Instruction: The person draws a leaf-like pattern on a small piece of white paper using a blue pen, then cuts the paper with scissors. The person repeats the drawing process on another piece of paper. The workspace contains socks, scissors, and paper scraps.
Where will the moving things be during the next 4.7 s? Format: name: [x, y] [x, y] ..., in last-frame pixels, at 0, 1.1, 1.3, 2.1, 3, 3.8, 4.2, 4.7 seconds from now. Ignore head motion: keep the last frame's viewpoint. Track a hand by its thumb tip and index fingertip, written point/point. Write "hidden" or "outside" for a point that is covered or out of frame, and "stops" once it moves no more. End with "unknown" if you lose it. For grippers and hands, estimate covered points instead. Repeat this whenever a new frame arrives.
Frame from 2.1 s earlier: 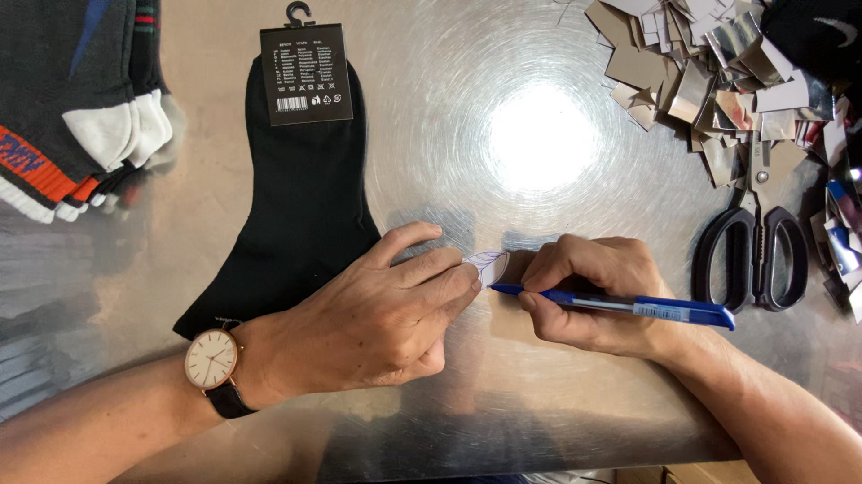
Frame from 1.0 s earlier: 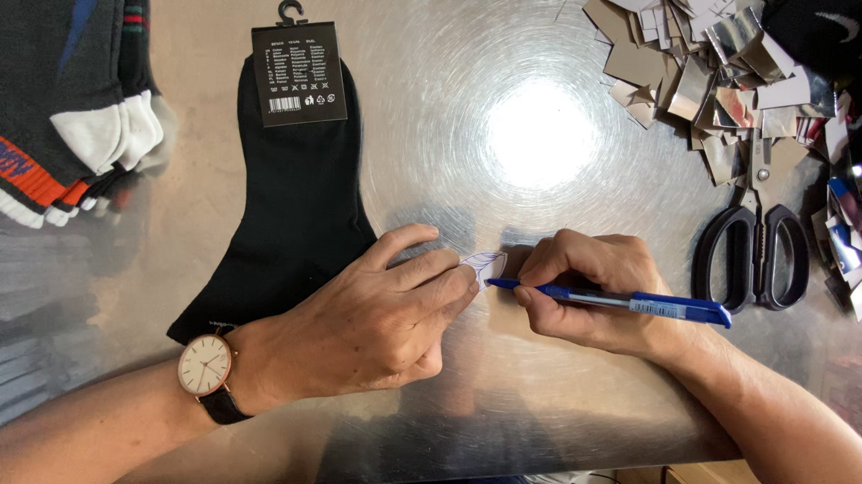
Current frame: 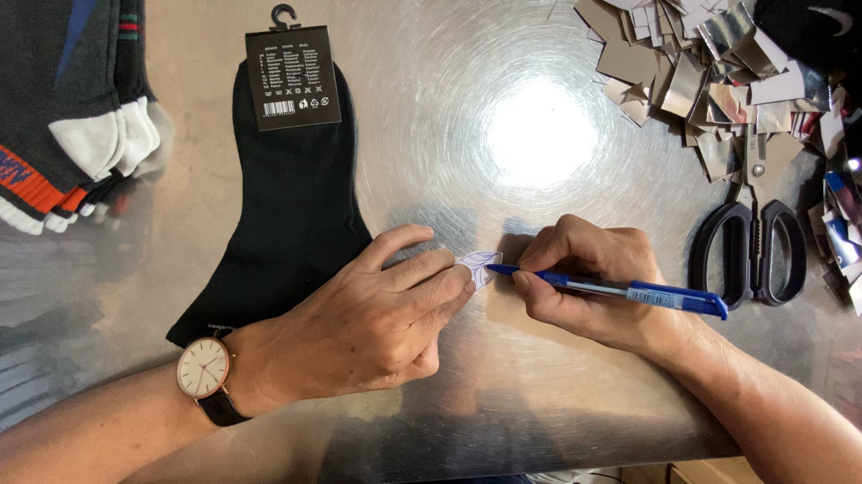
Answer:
blue ballpoint pen: [609, 289] [626, 287] [621, 288] [615, 281] [641, 274] [619, 279] stops
right hand: [519, 287]/[537, 276] [537, 287]/[554, 284] [530, 290]/[548, 288] [528, 280]/[545, 270] [542, 279]/[561, 278] [529, 284]/[549, 278] [528, 277]/[545, 271] [529, 270]/[546, 263]

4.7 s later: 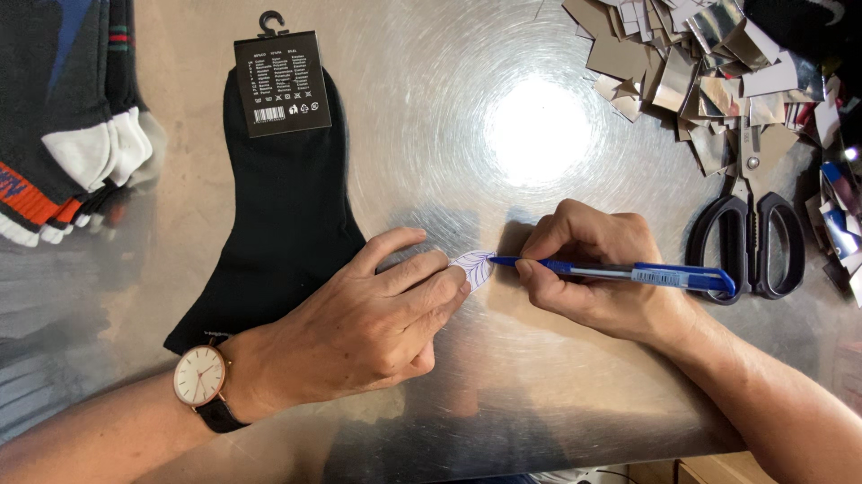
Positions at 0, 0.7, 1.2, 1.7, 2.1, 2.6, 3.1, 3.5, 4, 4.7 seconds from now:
blue ballpoint pen: [612, 272] [619, 277] [617, 274] [616, 269] [618, 273] [623, 260] [630, 258] [612, 276] [607, 282] [605, 284]
paper leaf with blue veins: [473, 266] [475, 266] [475, 266] [474, 267] [473, 267] [476, 271] [479, 279] stops
left hand: [426, 330]/[454, 294] [432, 326]/[470, 293] [435, 326]/[470, 294] [435, 329]/[470, 292] [434, 329]/[469, 293] [462, 388]/[478, 295] [463, 387]/[470, 295] [461, 385]/[457, 303] stops
right hand: [523, 271]/[539, 264] [530, 280]/[547, 274] [526, 276]/[545, 272] [525, 266]/[545, 261] [533, 282]/[550, 279] [540, 255]/[544, 235] [545, 269]/[543, 261] [527, 287]/[541, 278] stops

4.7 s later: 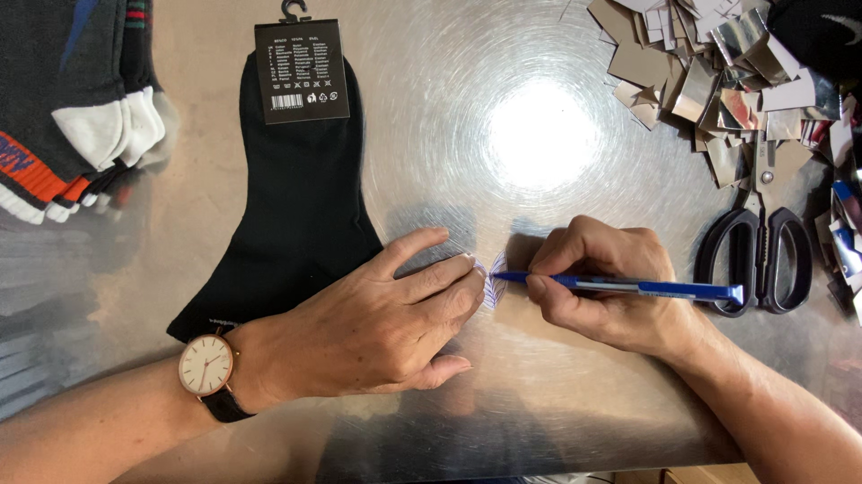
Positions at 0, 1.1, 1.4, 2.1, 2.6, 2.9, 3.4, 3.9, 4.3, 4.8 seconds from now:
right hand: [535, 287]/[551, 278] [536, 288]/[553, 282] [533, 298]/[553, 293] [527, 312]/[554, 307] [528, 309]/[555, 302] [529, 311]/[554, 303] [528, 310]/[553, 303] [528, 308]/[552, 301] [532, 288]/[553, 281] [532, 289]/[550, 280]

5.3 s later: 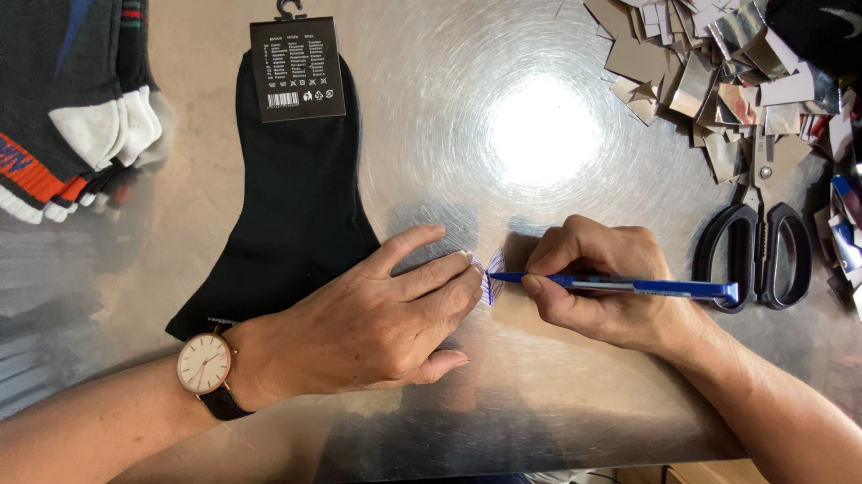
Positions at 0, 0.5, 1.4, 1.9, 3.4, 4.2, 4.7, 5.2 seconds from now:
blue ballpoint pen: [613, 284] [614, 290] [612, 293] [611, 298] outside stops
paper leaf with blue veins: [489, 281] [490, 279] [489, 278] [488, 278] [484, 476] [364, 158] [335, 137] [349, 130]
black Nike sock pair with tag: [294, 198] [294, 198] [294, 198] [294, 198] [280, 292] [321, 282] [328, 275] [314, 249]
left hand: [462, 373]/[467, 302] [461, 374]/[466, 301] [462, 372]/[469, 301] [462, 368]/[466, 300] [286, 200]/[264, 191] [289, 180]/[268, 214] [300, 172]/[277, 197] [312, 150]/[244, 87]
right hand: [527, 289]/[546, 280] [529, 301]/[552, 295] [530, 300]/[550, 293] [526, 309]/[553, 303] outside/[503, 480] [398, 183]/[381, 183] [368, 171]/[354, 160] [487, 442]/[491, 383]

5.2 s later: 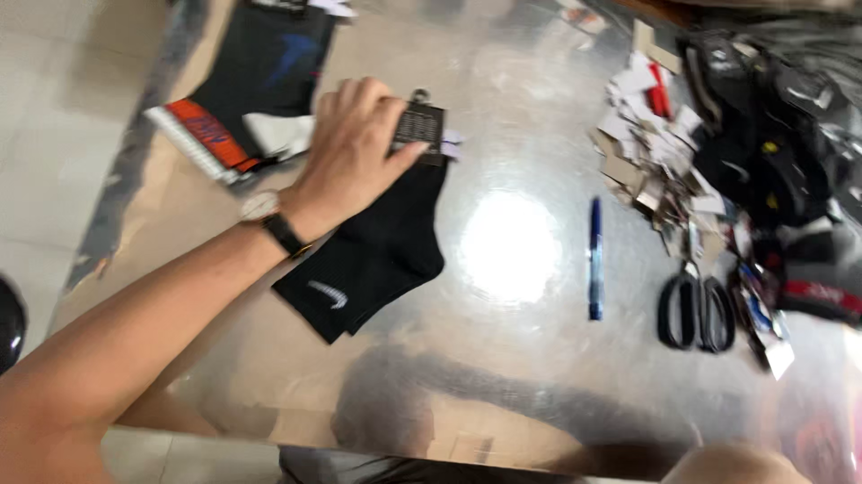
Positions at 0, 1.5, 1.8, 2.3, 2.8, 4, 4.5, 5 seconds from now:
paper leaf with blue veins: [451, 142] [530, 156] hidden hidden hidden hidden outside outside
black Nike sock pair with tag: [388, 235] [473, 193] [487, 180] [343, 65] [269, 63] [253, 39] stops
left hand: [425, 151]/[402, 109] [496, 151]/[474, 83] [499, 191]/[496, 177] [280, 146]/[258, 96] [272, 137]/[218, 77] [485, 370]/[506, 351] unknown
right hand: [531, 334]/[534, 289] [535, 120]/[543, 102] [542, 81]/[544, 73] outside outside/[353, 15] [561, 215]/[550, 200] [635, 52]/[640, 38] [577, 86]/[582, 73]

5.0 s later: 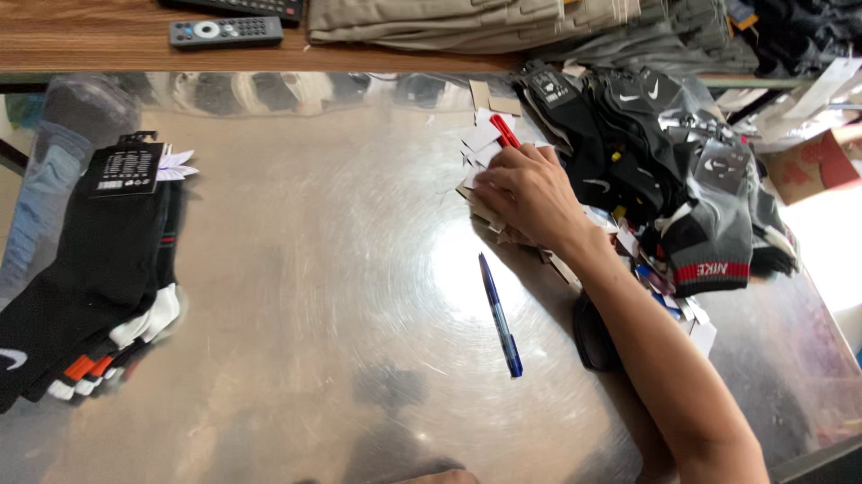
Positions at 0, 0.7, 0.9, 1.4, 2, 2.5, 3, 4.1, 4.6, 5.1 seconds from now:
blue ballpoint pen: [500, 315] [500, 315] [500, 315] [500, 315] [521, 227] [525, 257] stops
small blank white paper piece: hidden [421, 361] [402, 337] [403, 318] [412, 322] [419, 320] [428, 324] [439, 330] [441, 334] [447, 334]
left hand: outside [424, 337]/[454, 329] [399, 314]/[426, 311] [406, 321]/[417, 301] [417, 319]/[431, 315] [423, 334]/[422, 305] [427, 337]/[431, 316] [437, 347]/[442, 326] [434, 339]/[438, 344] [440, 348]/[447, 338]
right hand: [476, 195]/[478, 179] [450, 392]/[431, 373] [505, 279]/[487, 271] [514, 225]/[516, 208] [514, 237]/[513, 220] [521, 299]/[522, 286] [448, 341]/[440, 320] [455, 335]/[447, 322] [454, 334]/[446, 334] [466, 335]/[454, 331]

